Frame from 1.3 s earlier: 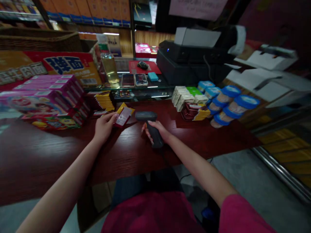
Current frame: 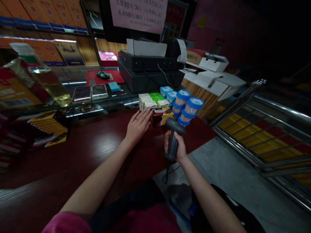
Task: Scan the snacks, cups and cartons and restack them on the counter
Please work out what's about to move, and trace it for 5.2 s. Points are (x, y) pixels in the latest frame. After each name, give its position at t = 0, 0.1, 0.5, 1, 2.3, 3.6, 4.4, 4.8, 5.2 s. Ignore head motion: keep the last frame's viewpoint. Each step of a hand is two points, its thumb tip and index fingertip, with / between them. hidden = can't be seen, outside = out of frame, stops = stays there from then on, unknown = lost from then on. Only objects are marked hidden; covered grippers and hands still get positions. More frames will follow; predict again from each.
dark gray handheld barcode scanner: (173, 136) (164, 137) (102, 144) (94, 143) (112, 141) (159, 143) (97, 137) (99, 138) (95, 145)
yellow and maroon snack packet: (44, 116) (44, 116) (44, 116) (84, 134) (80, 138) (160, 110) stops
yellow and maroon snack packet: hidden hidden hidden (40, 118) (40, 118) (40, 118) (40, 118) (51, 120) (83, 132)
left hand: (148, 122)/(153, 112) (131, 126)/(136, 116) (56, 148)/(51, 135) (78, 147)/(78, 138) (69, 144)/(71, 136) (124, 126)/(128, 116) (42, 130)/(30, 116) (38, 131)/(42, 125) (72, 132)/(75, 130)
right hand: (173, 132)/(166, 135) (162, 133)/(157, 137) (96, 138)/(95, 149) (90, 136)/(89, 147) (107, 134)/(105, 144) (156, 136)/(149, 141) (90, 130)/(89, 140) (93, 131)/(91, 140) (86, 140)/(91, 150)

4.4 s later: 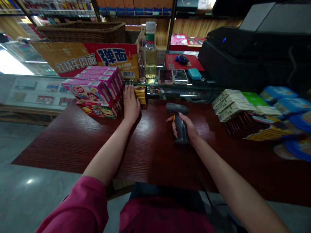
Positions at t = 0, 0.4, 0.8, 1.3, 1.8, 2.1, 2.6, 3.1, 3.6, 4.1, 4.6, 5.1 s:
dark gray handheld barcode scanner: (179, 121) (182, 123) (179, 128) (185, 129) (284, 170) (301, 177) (271, 167) (184, 118) (183, 126) (179, 129) (236, 156) (307, 191)
yellow and maroon snack packet: (138, 88) (145, 93) (158, 110) (158, 107) (272, 117) (272, 122) (261, 117) stops
yellow and maroon snack packet: hidden hidden (137, 89) (137, 89) (137, 89) (137, 89) (137, 89) (137, 89) (161, 108) (160, 115) (193, 134) (258, 153)
left hand: (137, 98)/(135, 85) (140, 98)/(141, 95) (156, 107)/(155, 106) (158, 107)/(156, 104) (262, 118)/(273, 113) (270, 128)/(282, 125) (234, 125)/(252, 115) (134, 99)/(134, 87) (156, 106)/(156, 104) (158, 111)/(157, 109) (186, 137)/(192, 134) (248, 158)/(259, 156)
right hand: (178, 112)/(169, 120) (182, 114)/(172, 121) (175, 120)/(171, 130) (185, 122)/(177, 129) (296, 166)/(264, 159) outside/(282, 165) (281, 159)/(252, 156) (184, 110)/(175, 118) (180, 120)/(174, 126) (174, 123)/(172, 131) (239, 146)/(223, 148) outside/(292, 178)

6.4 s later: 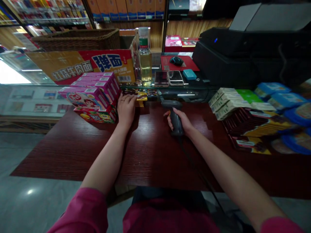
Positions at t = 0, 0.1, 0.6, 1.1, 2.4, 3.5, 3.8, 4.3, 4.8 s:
dark gray handheld barcode scanner: (174, 115) (176, 115) (175, 122) (186, 125) (310, 177) (177, 122) (174, 125) (181, 126) (293, 170)
yellow and maroon snack packet: (139, 95) (145, 99) (155, 113) (160, 109) (262, 150) (253, 143) (253, 143) (253, 143) hidden
yellow and maroon snack packet: hidden hidden (134, 94) (134, 94) (134, 94) (155, 106) (157, 112) (159, 109) (277, 156)
left hand: (136, 101)/(139, 96) (141, 102)/(143, 98) (153, 109)/(153, 109) (159, 109)/(158, 107) (239, 149)/(247, 145) (151, 108)/(150, 104) (153, 110)/(154, 107) (154, 110)/(154, 106) (228, 150)/(250, 153)
right hand: (172, 107)/(166, 114) (173, 108)/(167, 114) (169, 116)/(167, 123) (184, 118)/(177, 123) outside/(290, 163) (176, 116)/(170, 122) (171, 118)/(166, 126) (180, 118)/(172, 125) (307, 168)/(276, 160)

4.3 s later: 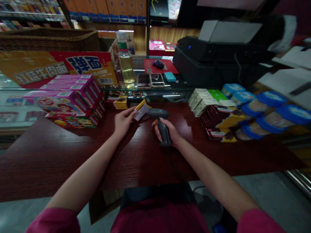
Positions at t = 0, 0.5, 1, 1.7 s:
dark gray handheld barcode scanner: (162, 125) (246, 152) (275, 158) (175, 125)
yellow and maroon snack packet: (141, 111) (232, 142) (241, 139) (227, 135)
left hand: (137, 112)/(137, 108) (201, 142)/(217, 143) (220, 140)/(231, 139) (132, 108)/(131, 95)
right hand: (160, 118)/(154, 124) (253, 149)/(235, 146) (287, 152)/(263, 148) (175, 118)/(167, 125)

